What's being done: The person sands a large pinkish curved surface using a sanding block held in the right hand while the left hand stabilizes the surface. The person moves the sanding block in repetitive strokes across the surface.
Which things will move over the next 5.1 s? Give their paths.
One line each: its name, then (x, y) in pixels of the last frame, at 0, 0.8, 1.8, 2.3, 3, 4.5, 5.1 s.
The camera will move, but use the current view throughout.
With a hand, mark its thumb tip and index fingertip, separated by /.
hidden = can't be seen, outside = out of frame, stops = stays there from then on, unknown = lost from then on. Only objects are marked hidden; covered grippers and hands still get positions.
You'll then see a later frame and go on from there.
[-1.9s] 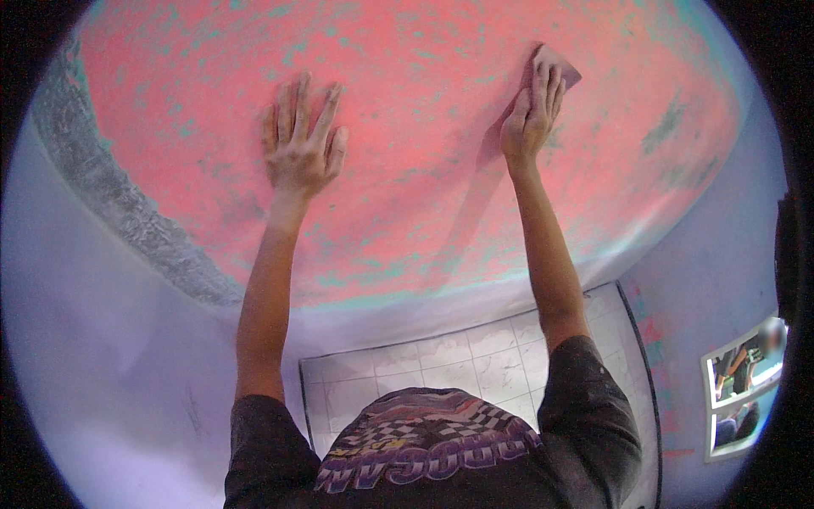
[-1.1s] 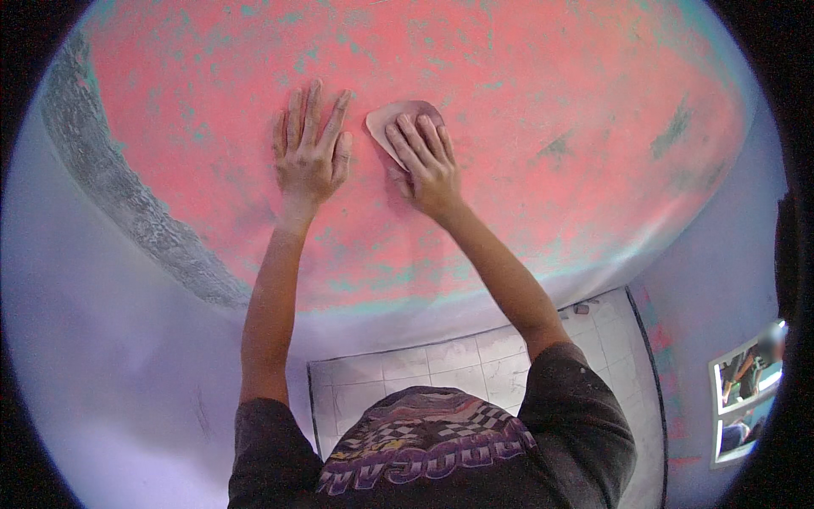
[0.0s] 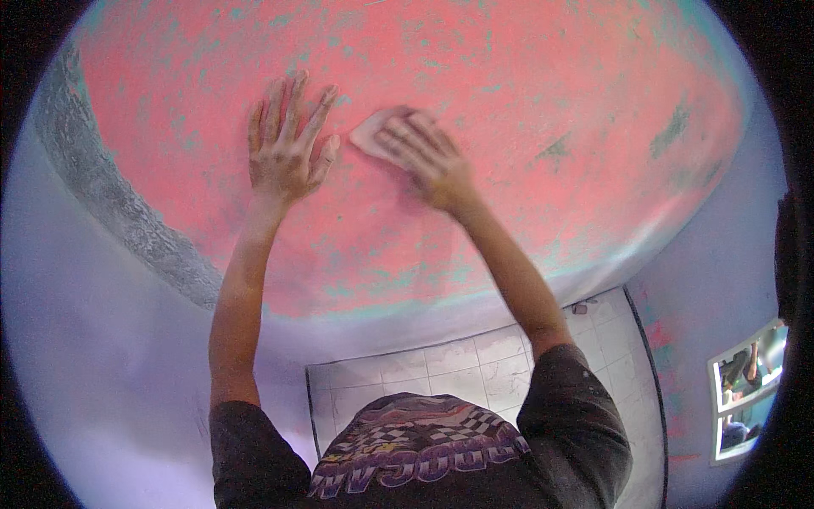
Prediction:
purplish-brown sandpaper sheet: (389, 135) (436, 110) (545, 83) (548, 93) (408, 158) (389, 139) (373, 152)
left hand: (333, 134)/(332, 90) (332, 132)/(324, 87) (342, 143)/(330, 101) (340, 144)/(327, 103) (343, 148)/(332, 106) (336, 148)/(323, 109) (336, 148)/(322, 109)
right hand: (412, 160)/(399, 124) (419, 140)/(415, 108) (510, 103)/(519, 77) (503, 116)/(512, 89) (438, 178)/(416, 153) (398, 164)/(381, 134) (394, 178)/(370, 154)

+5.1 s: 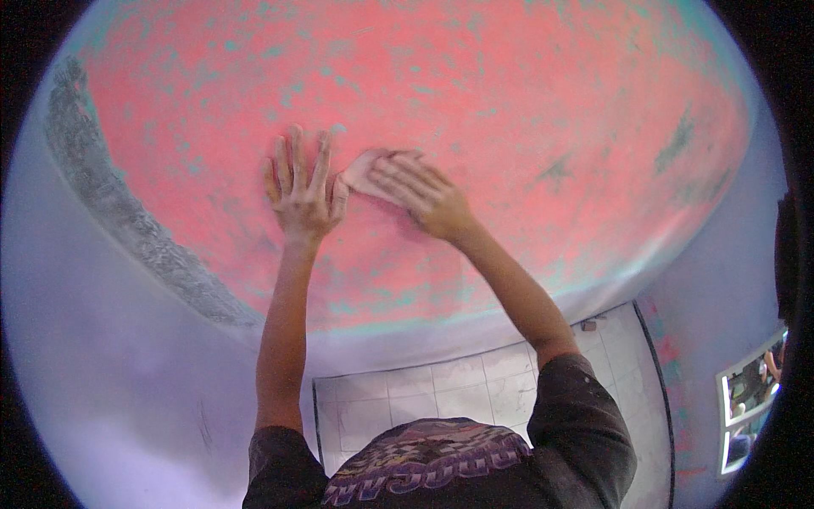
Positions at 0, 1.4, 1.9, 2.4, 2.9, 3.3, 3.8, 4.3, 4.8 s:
purplish-brown sandpaper sheet: (379, 176) (391, 159) (419, 137) (395, 149) (441, 131) (509, 107) (511, 100) (507, 108) (529, 105)
left hand: (341, 173)/(326, 133) (337, 168)/(323, 131) (338, 168)/(324, 131) (334, 169)/(320, 133) (337, 166)/(322, 129) (334, 163)/(322, 127) (329, 164)/(321, 128) stops
right hand: (402, 202)/(376, 178) (393, 178)/(383, 146) (411, 166)/(400, 133) (389, 178)/(383, 149) (427, 155)/(429, 124) (471, 130)/(487, 102) (484, 124)/(498, 95) (478, 131)/(491, 100) (499, 124)/(516, 98)

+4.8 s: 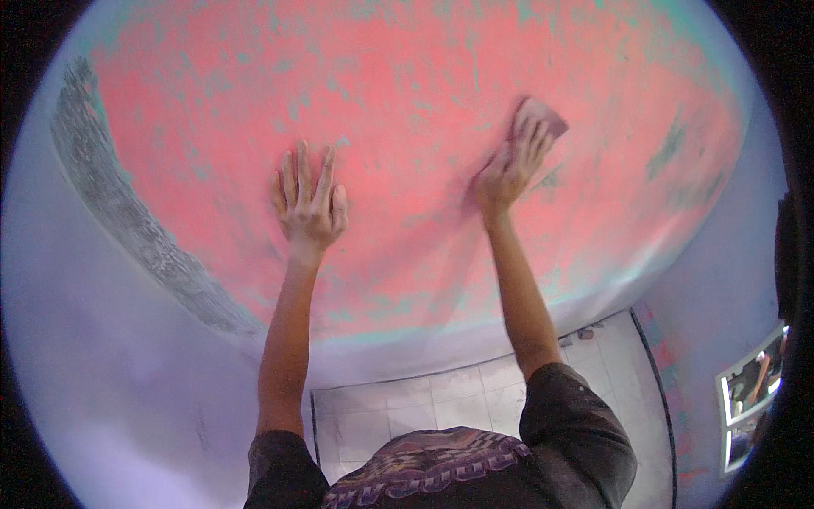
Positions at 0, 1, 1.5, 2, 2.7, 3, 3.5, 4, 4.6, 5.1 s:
purplish-brown sandpaper sheet: (538, 123) (569, 132) (493, 134) (473, 143) (515, 131) (440, 148) (449, 137) (429, 113) (531, 30) (523, 41)
left hand: (336, 183)/(328, 147) (343, 184)/(330, 148) (336, 187)/(323, 152) (338, 187)/(325, 151) (337, 185)/(325, 149) (339, 190)/(325, 154) (335, 189)/(322, 153) (336, 161)/(324, 115) (329, 116)/(324, 65) (329, 122)/(321, 69)
right hand: (508, 143)/(526, 117) (529, 154)/(543, 127) (479, 165)/(477, 132) (474, 173)/(469, 142) (486, 154)/(498, 124) (452, 180)/(436, 146) (459, 169)/(445, 139) (451, 143)/(426, 116) (519, 66)/(514, 23) (520, 77)/(511, 42)

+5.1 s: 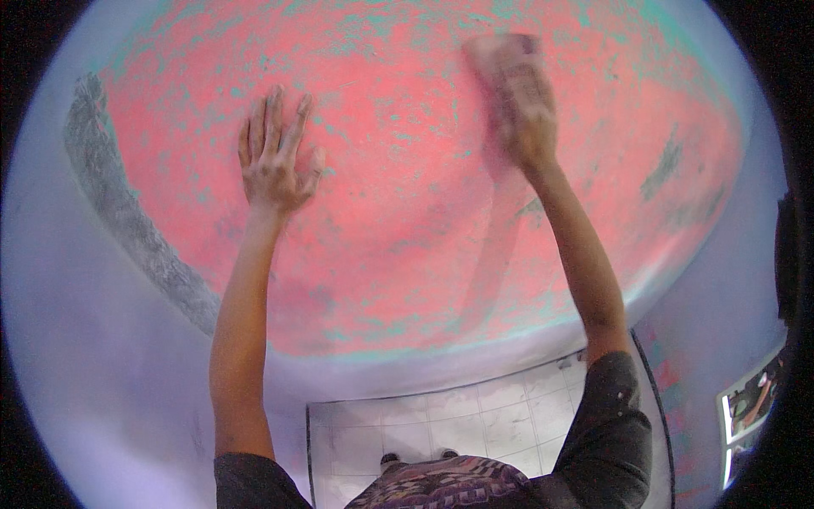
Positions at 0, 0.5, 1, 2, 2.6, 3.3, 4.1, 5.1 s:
purplish-brown sandpaper sheet: (502, 61) (467, 84) (434, 110) (437, 93) (502, 60) (399, 127) (553, 83) (530, 59)
right hand: (501, 98)/(491, 63) (472, 122)/(463, 83) (462, 139)/(436, 114) (458, 128)/(436, 92) (490, 87)/(490, 53) (422, 151)/(399, 120) (524, 107)/(531, 75) (504, 91)/(514, 54)

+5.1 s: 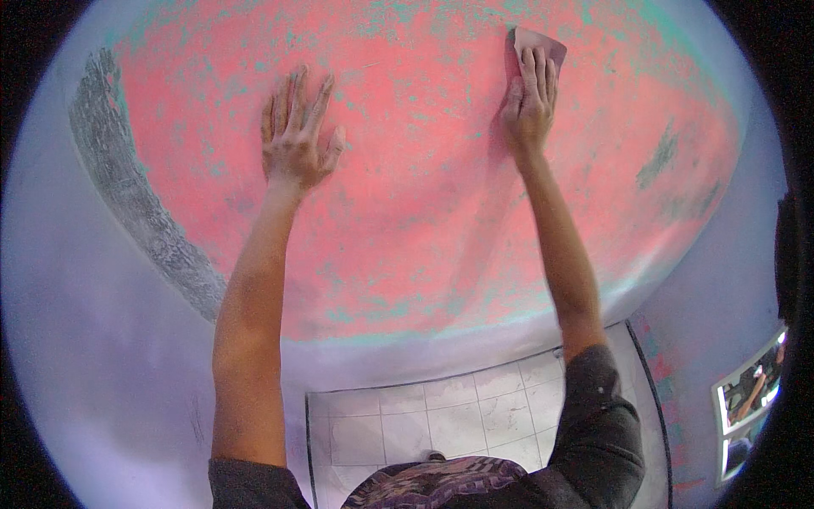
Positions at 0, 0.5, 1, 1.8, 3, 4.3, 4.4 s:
purplish-brown sandpaper sheet: (538, 55) (539, 42) (542, 41) (383, 161) (542, 54) (455, 100) (434, 107)
right hand: (513, 83)/(523, 49) (517, 65)/(522, 33) (513, 68)/(512, 39) (415, 175)/(386, 156) (513, 84)/(506, 51) (451, 110)/(457, 76) (427, 126)/(428, 91)

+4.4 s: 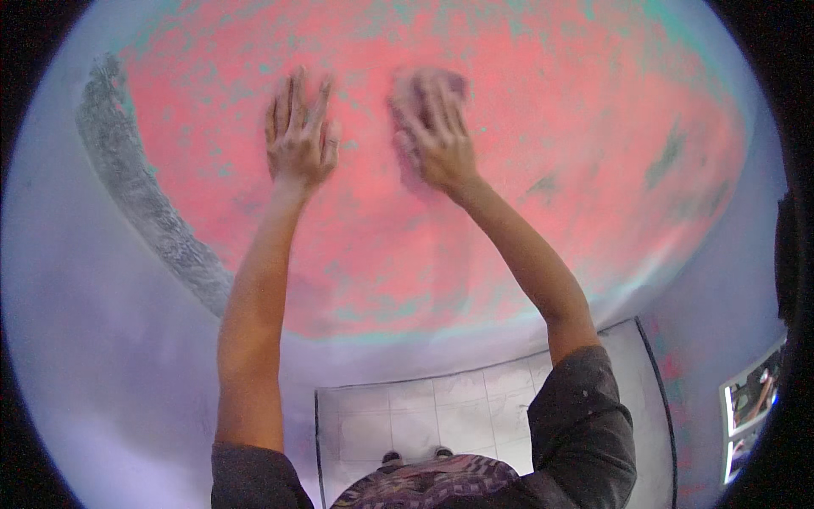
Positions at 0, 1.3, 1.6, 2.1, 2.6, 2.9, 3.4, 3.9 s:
purplish-brown sandpaper sheet: (430, 97) (400, 103) (467, 83) (478, 94) (421, 101) (399, 105) (393, 104) (401, 99)
right hand: (424, 116)/(424, 81) (403, 134)/(386, 99) (431, 110)/(439, 71) (447, 119)/(449, 81) (408, 135)/(397, 96) (386, 140)/(375, 100) (401, 146)/(384, 104) (531, 92)/(541, 52)

